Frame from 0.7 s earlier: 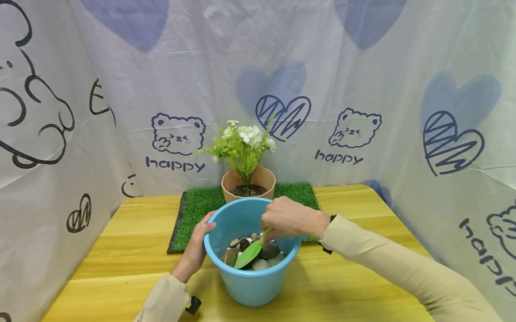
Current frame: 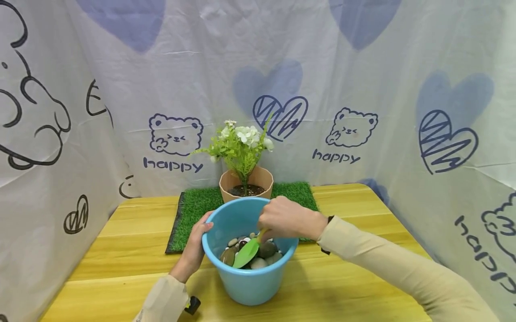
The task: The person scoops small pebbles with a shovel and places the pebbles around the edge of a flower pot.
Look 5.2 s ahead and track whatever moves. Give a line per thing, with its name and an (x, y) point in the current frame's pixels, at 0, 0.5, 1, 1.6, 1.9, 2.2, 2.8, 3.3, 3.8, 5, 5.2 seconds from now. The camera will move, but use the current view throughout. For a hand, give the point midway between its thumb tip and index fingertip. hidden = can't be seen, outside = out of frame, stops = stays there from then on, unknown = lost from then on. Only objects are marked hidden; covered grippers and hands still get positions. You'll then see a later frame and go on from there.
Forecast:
green toy shovel with yellow handle: (253, 245) (252, 242) (249, 238) (250, 237) (250, 237) (249, 239) (249, 237) (250, 231) (254, 228) (268, 201) (272, 192)
brown oval pebble: (228, 257) (227, 252) (228, 248) (228, 250) (227, 250) (226, 252) (224, 250) (223, 243) (228, 240) (241, 207) (246, 194)
right hand: (265, 235) (265, 232) (261, 229) (260, 225) (260, 226) (259, 227) (259, 224) (260, 218) (265, 216) (281, 194) (284, 187)

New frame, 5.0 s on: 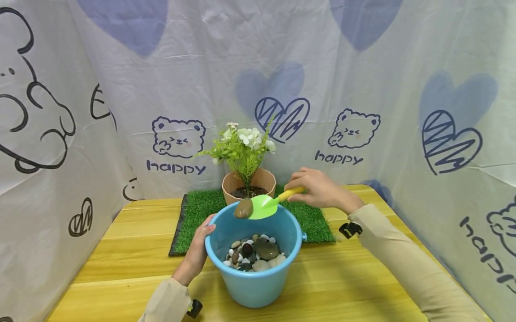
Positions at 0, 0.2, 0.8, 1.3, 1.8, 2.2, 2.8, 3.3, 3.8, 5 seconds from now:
green toy shovel with yellow handle: (271, 203) (275, 194) (280, 184) (278, 184) (275, 184) (272, 184) (271, 182) (265, 183) (261, 184) (268, 184)
brown oval pebble: (244, 208) (248, 196) (256, 179) (257, 178) (257, 178) (256, 178) (260, 177) (261, 178) (260, 190) (260, 190)
right hand: (283, 195) (287, 189) (290, 184) (286, 185) (285, 187) (282, 188) (282, 180) (274, 176) (271, 176) (278, 185)

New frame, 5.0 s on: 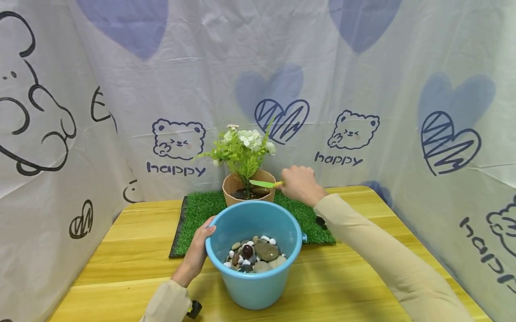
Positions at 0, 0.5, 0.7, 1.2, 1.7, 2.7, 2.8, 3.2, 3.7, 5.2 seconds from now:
green toy shovel with yellow handle: (268, 185) (270, 185) (269, 184) (272, 182) (268, 184) (275, 222) (277, 226) (281, 231) (290, 244) (276, 235)
large flat gray-brown pebble: (267, 251) (267, 251) (267, 251) (267, 251) (267, 251) (267, 251) (267, 251) (267, 251) (267, 251) (251, 243)
right hand: (279, 186) (282, 190) (282, 190) (285, 188) (284, 187) (287, 215) (289, 216) (290, 216) (287, 221) (286, 225)

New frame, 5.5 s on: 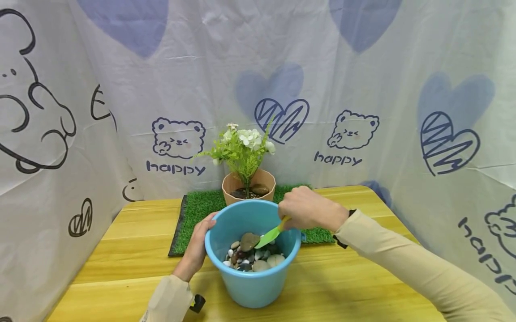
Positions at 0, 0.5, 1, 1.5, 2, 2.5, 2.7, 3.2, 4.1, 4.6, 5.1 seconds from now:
green toy shovel with yellow handle: (274, 233) (264, 236) (256, 238) (251, 244) (250, 244) (249, 243) (250, 238) (254, 236) (264, 225) (269, 223) (268, 222)
large flat gray-brown pebble: (250, 241) (246, 241) (235, 245) (232, 254) (232, 254) (231, 254) (229, 249) (234, 247) (243, 232) (249, 231) (248, 230)
right hand: (283, 223) (272, 228) (265, 229) (263, 230) (260, 228) (260, 229) (261, 226) (264, 223) (275, 214) (279, 212) (279, 213)

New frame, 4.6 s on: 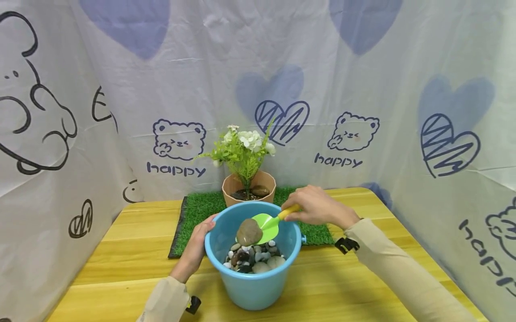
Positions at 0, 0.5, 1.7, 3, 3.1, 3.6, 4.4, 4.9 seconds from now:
green toy shovel with yellow handle: (269, 224) (268, 224) (272, 219) (280, 190) (279, 188) (274, 185) (268, 187) (263, 189)
large flat gray-brown pebble: (249, 233) (248, 231) (252, 226) (259, 189) (258, 187) (255, 184) (249, 189) (249, 195)
right hand: (280, 214) (279, 214) (282, 212) (289, 189) (288, 187) (282, 184) (275, 185) (272, 187)

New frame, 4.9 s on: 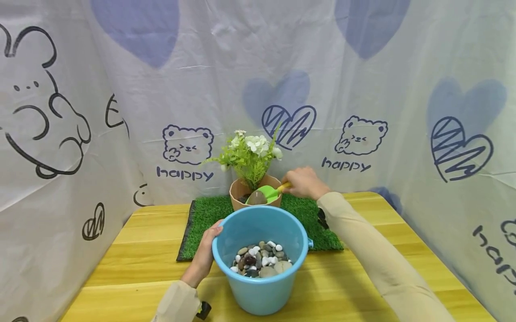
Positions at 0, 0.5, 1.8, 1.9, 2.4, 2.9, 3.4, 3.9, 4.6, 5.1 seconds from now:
green toy shovel with yellow handle: (270, 193) (269, 194) (269, 185) (270, 185) (273, 184) (272, 183) (268, 186) (265, 198) (264, 217) (262, 222)
right hand: (279, 190) (276, 188) (278, 178) (278, 179) (283, 177) (285, 181) (281, 187) (279, 197) (276, 209) (274, 212)

